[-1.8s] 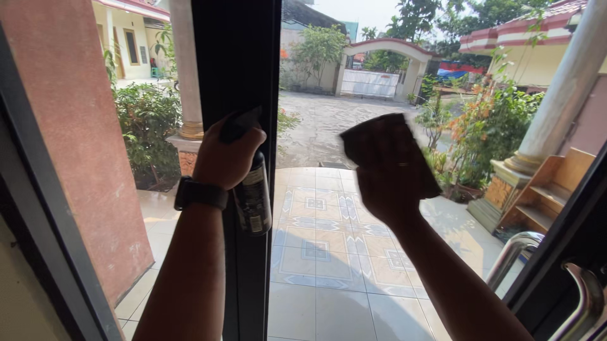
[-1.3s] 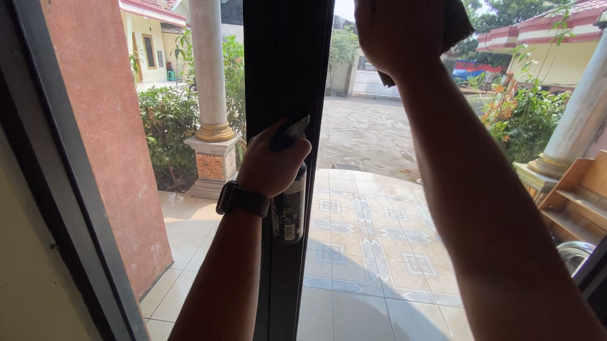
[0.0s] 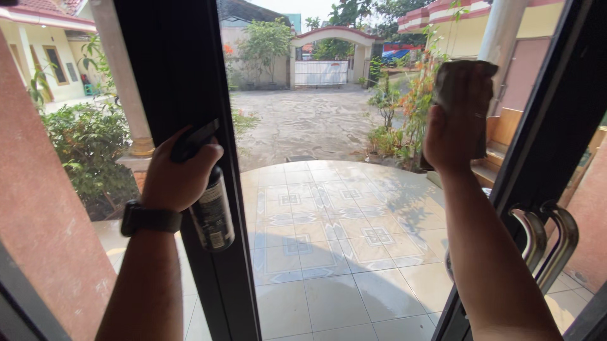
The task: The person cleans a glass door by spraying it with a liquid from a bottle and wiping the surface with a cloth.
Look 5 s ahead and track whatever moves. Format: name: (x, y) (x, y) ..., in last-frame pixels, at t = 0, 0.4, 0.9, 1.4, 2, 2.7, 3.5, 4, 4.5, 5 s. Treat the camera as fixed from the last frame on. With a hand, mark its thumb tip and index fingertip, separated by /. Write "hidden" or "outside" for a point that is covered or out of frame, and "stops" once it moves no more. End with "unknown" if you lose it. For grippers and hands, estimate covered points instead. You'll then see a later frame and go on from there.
black spray bottle: (209, 194) (208, 196) (219, 194) (195, 198) (216, 194) (228, 189) (231, 187) (234, 196) (231, 199) (236, 219)
gray cleaning cloth: (463, 106) (470, 95) (314, 79) (576, 25) (491, 160) (321, 167) (471, 201) (313, 128) (332, 33) (305, 214)
left hand: (216, 148)/(216, 146) (212, 150)/(212, 148) (220, 146)/(219, 143) (197, 150)/(198, 148) (217, 149)/(216, 147) (233, 144)/(232, 144) (238, 140)/(236, 140) (247, 149)/(249, 145) (245, 150)/(238, 130) (248, 176)/(245, 162)
right hand: (436, 108)/(459, 73) (438, 96)/(468, 58) (299, 98)/(294, 55) (534, 35)/outside (459, 156)/(495, 132) (303, 184)/(302, 155) (453, 193)/(492, 184) (286, 147)/(284, 118) (277, 28)/outside (279, 237)/(277, 215)

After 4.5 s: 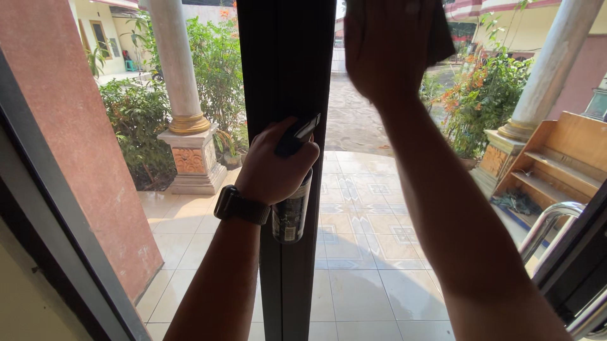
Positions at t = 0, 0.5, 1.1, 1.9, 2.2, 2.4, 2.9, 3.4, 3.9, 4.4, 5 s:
black spray bottle: (292, 189) (294, 209) (292, 214) (342, 210) (350, 211) (342, 214) (303, 232) (268, 249) (253, 242) (259, 249) (260, 252)
gray cleaning cloth: (413, 27) (350, 208) (409, 138) (515, 225) outside outside (595, 174) (349, 176) (485, 186) (586, 221) (319, 232)
left hand: (311, 143)/(302, 122) (310, 169)/(305, 153) (300, 173)/(299, 171) (348, 171)/(344, 171) (356, 169)/(351, 168) (348, 173)/(342, 169) (305, 191)/(304, 188) (280, 213)/(283, 211) (261, 209)/(265, 209) (262, 213)/(264, 208) (273, 215)/(272, 208)
right hand: (354, 20)/outside (323, 228)/(322, 206) (386, 159)/(385, 130) (487, 232)/(511, 212) (571, 89)/outside (589, 55)/outside (551, 178)/(584, 152) (317, 188)/(326, 161) (452, 195)/(483, 168) (538, 217)/(584, 199) (293, 248)/(291, 224)

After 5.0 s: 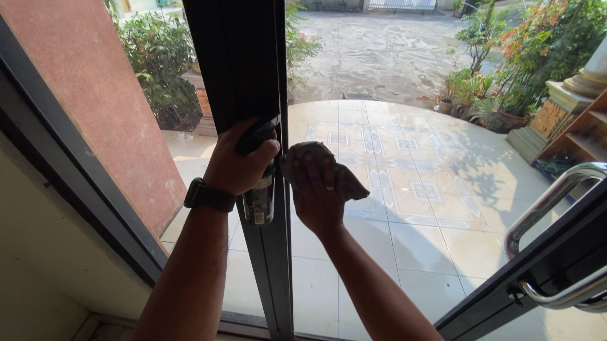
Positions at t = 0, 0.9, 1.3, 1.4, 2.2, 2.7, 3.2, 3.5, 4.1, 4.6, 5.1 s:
black spray bottle: (260, 180) (355, 192) (280, 214) (275, 212) (280, 207) (282, 199) (261, 198) (259, 203) (278, 232) (266, 243) (267, 238)
gray cleaning cloth: (322, 170) (537, 200) (391, 167) (354, 167) (595, 229) (367, 209) (403, 215) (526, 246) (534, 228) (327, 150) (566, 98)
left hand: (272, 146)/(273, 141) (354, 200)/(351, 200) (293, 194)/(295, 188) (288, 194)/(288, 193) (288, 183)/(290, 178) (291, 178)/(293, 173) (271, 180)/(273, 179) (267, 186)/(270, 175) (283, 202)/(284, 196) (269, 212)/(270, 207) (270, 208)/(271, 207)
right hand: (297, 184)/(296, 161) (501, 198)/(552, 198) (357, 171)/(383, 150) (326, 176)/(339, 155) (559, 216)/outside (338, 217)/(362, 202) (375, 220)/(404, 206) (520, 236)/(565, 244) (525, 219)/(551, 231) (307, 170)/(296, 145) (518, 112)/(566, 74)

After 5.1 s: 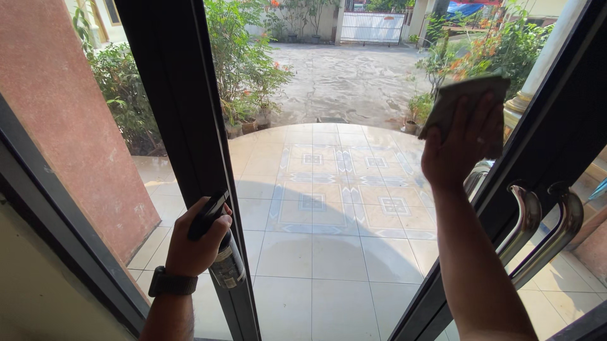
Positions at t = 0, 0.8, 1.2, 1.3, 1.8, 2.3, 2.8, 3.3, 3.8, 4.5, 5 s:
black spray bottle: (222, 246) (266, 325) outside outside outside outside (357, 329) outside (312, 294) (246, 221) (247, 217)
gray cleaning cloth: (467, 116) (356, 319) outside outside outside outside outside outside (464, 228) (476, 232) (398, 274)
left hand: (225, 218)/(227, 217) (274, 302)/(272, 296) (269, 327)/(266, 325) (272, 331)/(270, 330) outside outside (360, 320)/(356, 318) (396, 339)/(395, 336) (319, 284)/(318, 276) (245, 208)/(247, 202) (247, 206)/(250, 195)
right hand: (433, 128)/(465, 96) (364, 300)/(356, 289) outside outside outside outside outside/(451, 333) (471, 336)/(458, 320) (462, 233)/(473, 209) (468, 230)/(505, 227) (416, 268)/(427, 281)

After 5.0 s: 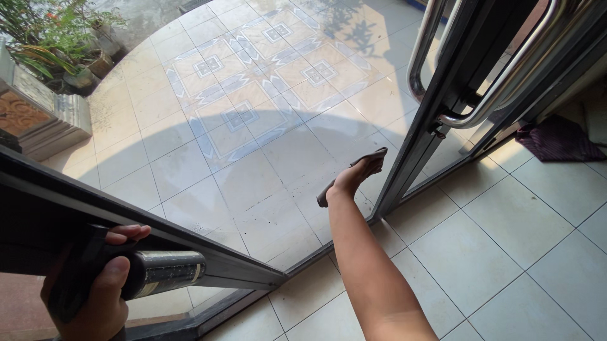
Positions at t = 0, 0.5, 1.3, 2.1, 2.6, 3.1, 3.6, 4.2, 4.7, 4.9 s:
black spray bottle: (140, 271) (129, 287) (114, 302) (132, 288) (144, 280) (142, 301) outside outside outside outside
gray cleaning cloth: (356, 170) (285, 148) (266, 236) (363, 130) (226, 191) (232, 160) outside (248, 239) (214, 207) (215, 109)
left hand: (126, 259)/(118, 237) (118, 268)/(114, 249) (104, 287)/(103, 263) (119, 273)/(116, 251) (137, 262)/(138, 239) (142, 281)/(145, 263) outside outside outside outside
right hand: (371, 156)/(383, 159) (260, 165)/(285, 130) (262, 241)/(239, 259) (365, 119)/(392, 110) (207, 213)/(193, 198) (231, 175)/(199, 189) outside (244, 260)/(219, 274) (203, 224)/(174, 256) (215, 145)/(177, 144)

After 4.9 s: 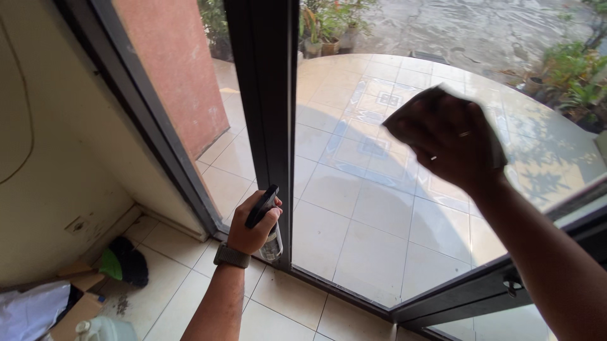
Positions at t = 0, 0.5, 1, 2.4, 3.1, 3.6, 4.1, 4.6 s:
black spray bottle: (268, 227) (297, 198) (298, 154) (294, 129) (284, 131) (271, 136) (277, 168) (275, 241)
gray cleaning cloth: (446, 125) (587, 209) (368, 155) (522, 194) (435, 236) (354, 145) (491, 104) (341, 142)
left hand: (275, 210)/(277, 205) (304, 182)/(308, 173) (305, 142)/(314, 135) (300, 127)/(308, 119) (290, 124)/(300, 116) (285, 127)/(296, 119) (290, 156)/(294, 151) (284, 222)/(284, 215)
right hand: (417, 143)/(404, 123) (552, 200)/outside (345, 157)/(342, 141) (503, 184)/(559, 195) (457, 233)/(469, 250) (329, 151)/(335, 134) (449, 116)/(461, 83) (325, 141)/(303, 126)

